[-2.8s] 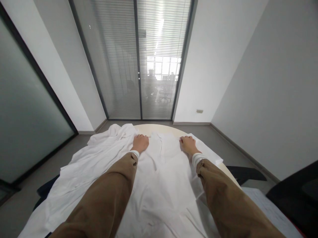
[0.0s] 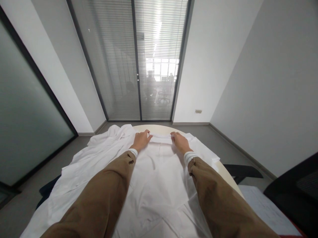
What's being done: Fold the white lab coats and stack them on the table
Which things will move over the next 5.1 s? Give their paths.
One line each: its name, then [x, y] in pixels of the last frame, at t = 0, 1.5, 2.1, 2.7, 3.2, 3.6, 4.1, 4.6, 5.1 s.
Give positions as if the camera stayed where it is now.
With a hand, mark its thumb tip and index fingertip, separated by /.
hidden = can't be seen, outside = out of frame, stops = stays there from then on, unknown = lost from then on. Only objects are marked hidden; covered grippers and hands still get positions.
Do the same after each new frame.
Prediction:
white lab coat: [160, 183] [158, 186] [159, 184] [159, 184] [157, 189] [154, 197] [154, 203] [155, 205] [158, 207]
left hand: [151, 136]/[149, 134] [153, 149]/[157, 147] [153, 144]/[154, 138] [152, 145]/[151, 139] [136, 138]/[135, 130] [129, 141]/[128, 139] [129, 152]/[123, 146] [134, 151]/[133, 146] [155, 159]/[153, 154]
right hand: [174, 137]/[171, 134] [161, 147]/[160, 139] [156, 151]/[158, 142] [158, 149]/[164, 140] [155, 151]/[157, 142] [149, 162]/[149, 151] [145, 174]/[146, 159] [147, 172]/[147, 159] [155, 151]/[152, 155]

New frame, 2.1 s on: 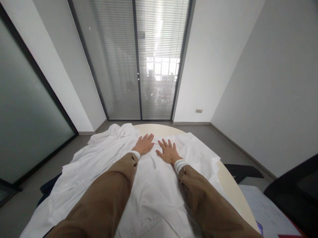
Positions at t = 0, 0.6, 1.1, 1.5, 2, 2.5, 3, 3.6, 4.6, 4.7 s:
white lab coat: [159, 183] [159, 183] [157, 188] [154, 196] [155, 202] [155, 204] [158, 205] [163, 207] [172, 214] [172, 212]
left hand: [153, 143]/[154, 137] [153, 144]/[151, 138] [137, 137]/[135, 129] [129, 140]/[128, 138] [129, 151]/[123, 145] [134, 149]/[133, 145] [156, 158]/[154, 153] [160, 182]/[155, 180] [160, 237]/outside outside
right hand: [156, 151]/[159, 141] [158, 148]/[165, 140] [156, 150]/[157, 141] [149, 161]/[150, 150] [146, 173]/[147, 158] [148, 171]/[147, 158] [156, 150]/[152, 154] [159, 149]/[158, 145] [159, 162]/[157, 152] [159, 162]/[157, 151]

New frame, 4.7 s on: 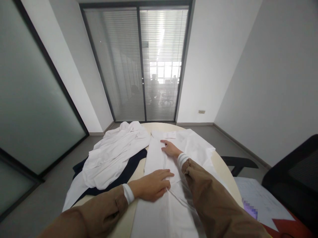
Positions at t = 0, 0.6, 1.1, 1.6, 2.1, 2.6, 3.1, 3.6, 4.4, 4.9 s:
white lab coat: [172, 181] [170, 178] [167, 170] [165, 165] [165, 165] [167, 167] [169, 170] [171, 182] [173, 190] [174, 191]
left hand: [165, 190]/[169, 191] [156, 161]/[158, 157] [150, 146]/[148, 147] [149, 145]/[148, 148] [148, 145]/[147, 148] [147, 146]/[148, 142] [149, 148]/[151, 146] [151, 154]/[152, 150] [162, 168]/[160, 155] [159, 159]/[161, 152]
right hand: [163, 149]/[161, 142] [162, 147]/[161, 140] [156, 137]/[156, 132] [153, 131]/[155, 129] [158, 128]/[157, 126] [159, 133]/[163, 131] [155, 141]/[155, 136] [156, 162]/[155, 151] [169, 163]/[166, 153] unknown

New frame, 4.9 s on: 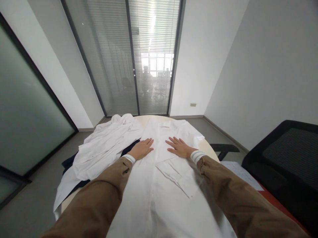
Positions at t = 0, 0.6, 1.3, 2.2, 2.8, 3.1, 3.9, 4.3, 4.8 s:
white lab coat: [167, 175] [167, 173] [168, 171] [169, 172] [170, 171] [169, 169] [162, 166] [163, 167] [163, 168]
left hand: [152, 148]/[154, 141] [177, 237]/[200, 228] [181, 231]/[196, 211] [166, 180]/[174, 167] [168, 165]/[169, 152] [167, 164]/[169, 153] [165, 163]/[166, 152] [166, 163]/[165, 151] [166, 163]/[166, 150]

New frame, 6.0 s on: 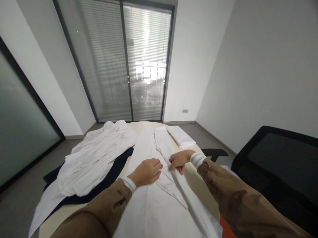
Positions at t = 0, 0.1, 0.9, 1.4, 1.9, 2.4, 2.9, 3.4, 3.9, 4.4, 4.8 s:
white lab coat: [159, 182] [159, 182] [157, 185] [155, 185] [153, 182] [154, 181] [151, 177] [152, 175] [151, 175] [150, 172] [149, 171]
left hand: [159, 172]/[160, 170] [158, 169]/[160, 167] [161, 163]/[165, 160] [159, 165]/[162, 161] [154, 168]/[161, 161] [155, 171]/[161, 165] [158, 218]/[164, 219] [166, 232]/[155, 225] outside/[172, 211] [166, 230]/[184, 205] [166, 226]/[183, 202]
right hand: [167, 173]/[173, 170] [164, 174]/[168, 171] [160, 187]/[165, 183] [168, 176]/[162, 175] [167, 157]/[166, 155] [158, 155]/[161, 153] [157, 148]/[159, 150] [155, 148]/[154, 143] [156, 146]/[152, 145] [152, 146]/[151, 146] [153, 146]/[152, 139]

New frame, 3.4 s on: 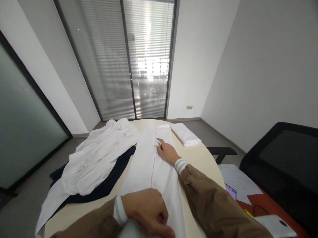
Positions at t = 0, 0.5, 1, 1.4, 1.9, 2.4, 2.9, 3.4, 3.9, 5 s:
left hand: outside/[157, 231] outside/[176, 216] [170, 236]/[189, 210] [169, 232]/[188, 207] outside/[184, 194] outside/[194, 204] [148, 197]/[163, 196] [158, 213]/[165, 206] [162, 208]/[167, 210] [169, 227]/[179, 205]
right hand: [158, 148]/[157, 142] [159, 145]/[155, 144] [155, 145]/[153, 145] [155, 145]/[155, 138] [158, 148]/[159, 140] [155, 154]/[157, 145] [162, 151]/[160, 145] [162, 155]/[161, 147] [166, 147]/[163, 144] [157, 163]/[156, 151]

